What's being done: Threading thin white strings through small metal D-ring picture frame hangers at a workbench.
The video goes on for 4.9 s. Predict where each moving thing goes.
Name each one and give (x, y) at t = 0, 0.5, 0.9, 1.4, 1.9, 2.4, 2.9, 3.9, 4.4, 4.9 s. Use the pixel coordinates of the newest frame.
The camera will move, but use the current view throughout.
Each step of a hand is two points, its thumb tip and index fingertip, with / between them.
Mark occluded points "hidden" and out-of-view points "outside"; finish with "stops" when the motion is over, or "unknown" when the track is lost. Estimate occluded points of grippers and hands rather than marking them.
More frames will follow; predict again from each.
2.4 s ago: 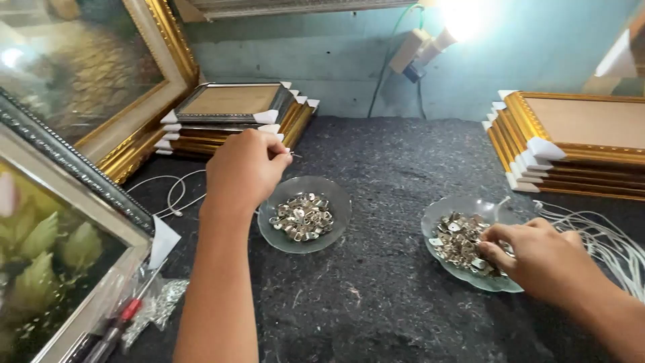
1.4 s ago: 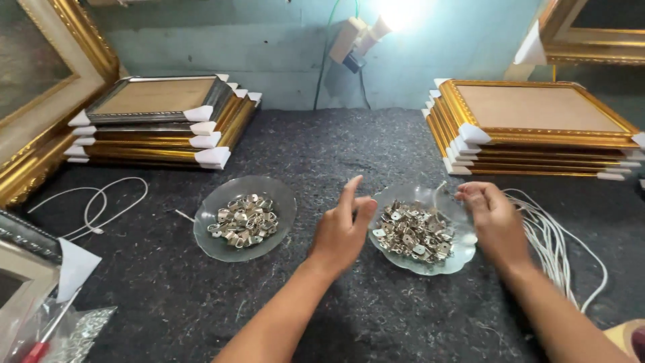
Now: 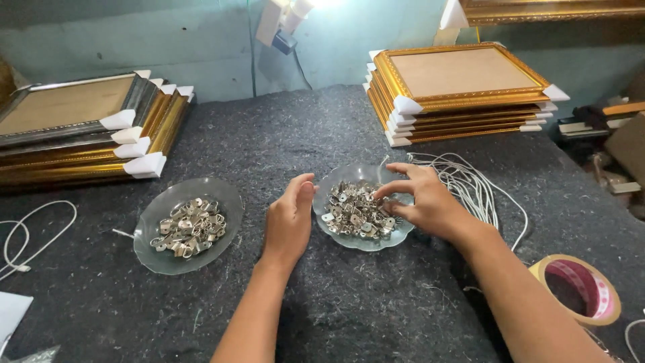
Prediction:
small metal hanger plate: hidden (361, 186) (339, 164) (343, 170) (343, 168) (339, 170) (342, 173) (355, 169) (354, 168) (357, 160)
small metal D-ring: hidden hidden hidden hidden hidden hidden (377, 182) (368, 166) (359, 164) (361, 159)
left hand: (308, 183)/(314, 179) (366, 196)/(367, 179) (336, 178)/(336, 170) (338, 180)/(341, 171) (335, 182)/(338, 172) (328, 182)/(333, 171) (332, 183)/(337, 173) (349, 178)/(353, 164) (343, 170)/(346, 155) (350, 165)/(348, 154)
right hand: (387, 208)/(375, 197) (368, 178)/(369, 187) (395, 178)/(384, 175) (383, 204)/(382, 203) (389, 208)/(389, 203) (393, 209)/(398, 209) (377, 185)/(376, 178) (369, 165)/(365, 153) (360, 172)/(359, 159) (360, 172)/(366, 148)

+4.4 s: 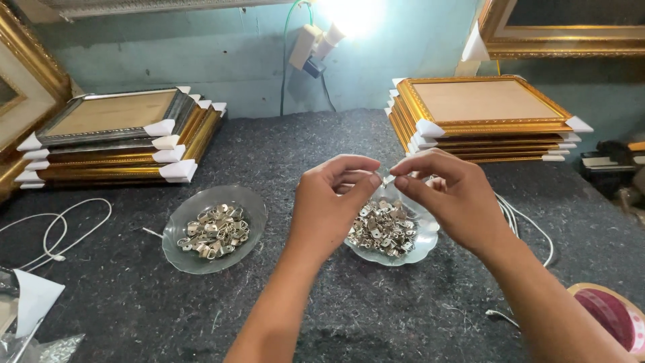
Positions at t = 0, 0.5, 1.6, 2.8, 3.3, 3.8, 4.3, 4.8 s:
left hand: (377, 180)/(380, 167) (385, 174)/(383, 164) (384, 174)/(381, 169) (377, 199)/(383, 197) (391, 187)/(390, 185) (398, 182)/(399, 177) (386, 175)/(381, 174) (383, 176)/(381, 199)
right hand: (393, 183)/(391, 171) (394, 182)/(400, 161) (408, 159)/(395, 162) (391, 198)/(396, 207) (400, 172)/(394, 180) (408, 169)/(397, 173) (405, 160)/(388, 176) (394, 173)/(389, 171)

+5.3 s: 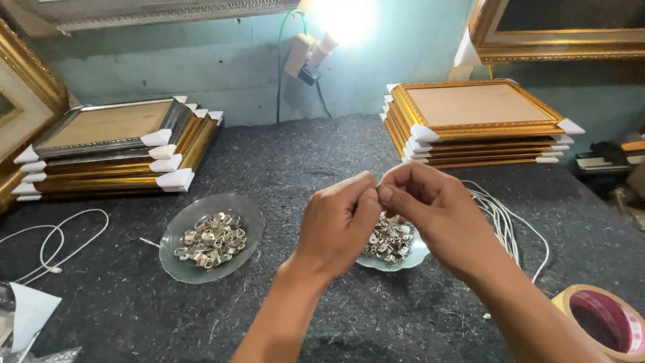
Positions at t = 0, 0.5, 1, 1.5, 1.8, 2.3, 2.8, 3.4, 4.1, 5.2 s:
small metal hanger plate: (378, 188) (381, 181) (360, 185) hidden hidden hidden hidden hidden hidden hidden
small metal hanger plate: hidden hidden hidden hidden hidden hidden (379, 210) (372, 196) (381, 188) (389, 184)
left hand: (372, 192)/(366, 216) (378, 189)/(369, 219) (355, 189)/(351, 213) (172, 173)/(181, 206) (151, 151)/(169, 188) (355, 219)/(357, 223) (373, 224)/(376, 207) (361, 205)/(364, 191) (372, 199)/(375, 185) (383, 180)/(374, 161)
right hand: (378, 190)/(376, 194) (387, 185)/(386, 188) (422, 149)/(402, 164) (397, 172)/(394, 179) (397, 175)/(394, 184) (372, 239)/(367, 230) (396, 212)/(387, 201) (401, 233)/(402, 234) (407, 184)/(400, 176) (395, 190)/(397, 173)

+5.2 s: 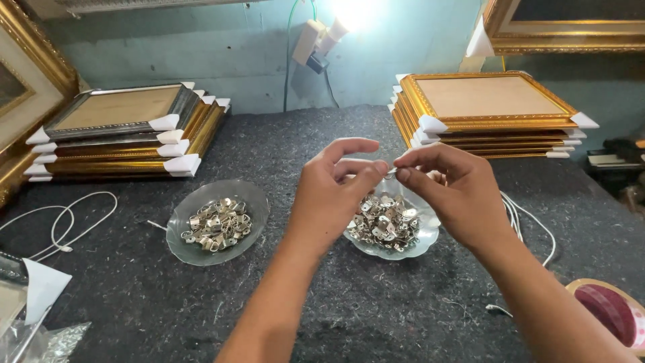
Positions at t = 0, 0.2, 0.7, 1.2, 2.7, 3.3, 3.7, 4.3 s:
small metal hanger plate: (390, 170) (392, 165) (395, 160) (401, 167) (400, 173) (401, 178) (402, 180) (404, 162)
small metal D-ring: (395, 169) (396, 165) (399, 159) hidden (402, 175) (403, 179) (405, 181) hidden
left hand: (383, 166)/(376, 147) (396, 172)/(371, 155) (402, 172)/(389, 154) (403, 179)/(399, 172) (401, 180)/(393, 155) (404, 184)/(394, 173) (404, 188)/(391, 180) (401, 168)/(390, 166)
right hand: (396, 178)/(399, 161) (394, 173)/(401, 159) (403, 164)/(396, 156) (400, 157)/(401, 164) (394, 184)/(401, 159) (397, 189)/(403, 162) (406, 191)/(406, 171) (407, 174)/(423, 173)

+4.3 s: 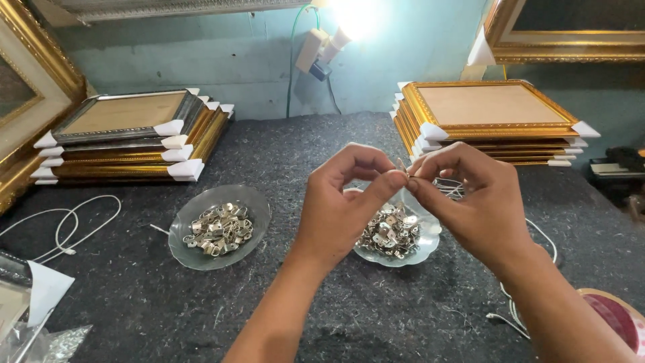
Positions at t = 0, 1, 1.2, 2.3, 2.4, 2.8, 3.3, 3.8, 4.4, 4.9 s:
left hand: (401, 176)/(390, 174) (392, 185)/(397, 183) (394, 181)/(397, 181) (416, 192)/(407, 205) (410, 183)/(408, 185) (392, 169)/(390, 179) (390, 176)/(392, 190) (392, 177)/(391, 187) (403, 184)/(401, 186) (394, 183)/(388, 184)
right hand: (408, 182)/(423, 181) (418, 167)/(393, 162) (421, 164)/(394, 169) (428, 159)/(419, 176) (426, 158)/(425, 178) (411, 165)/(404, 159) (407, 179)/(404, 175) (407, 168)/(400, 183) (409, 171)/(402, 176) (412, 163)/(399, 179)

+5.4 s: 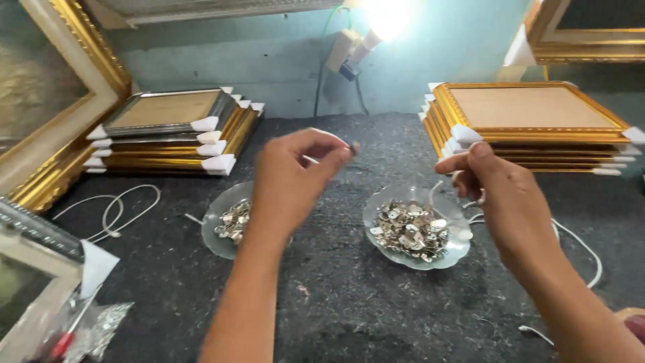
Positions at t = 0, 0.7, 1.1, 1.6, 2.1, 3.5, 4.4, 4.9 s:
small metal hanger plate: hidden hidden hidden hidden (400, 207) (400, 192) stops
left hand: (351, 152)/(348, 155) (215, 123)/(232, 130) (382, 193)/(383, 193) (395, 214)/(395, 212) (393, 215)/(394, 212) (398, 202)/(400, 199) stops
right hand: (478, 142)/(437, 173) (464, 147)/(432, 180) (410, 229)/(397, 213) (418, 234)/(409, 222) (420, 230)/(417, 223) (429, 218)/(432, 211) (433, 256)/(430, 243) (437, 218)/(433, 208)

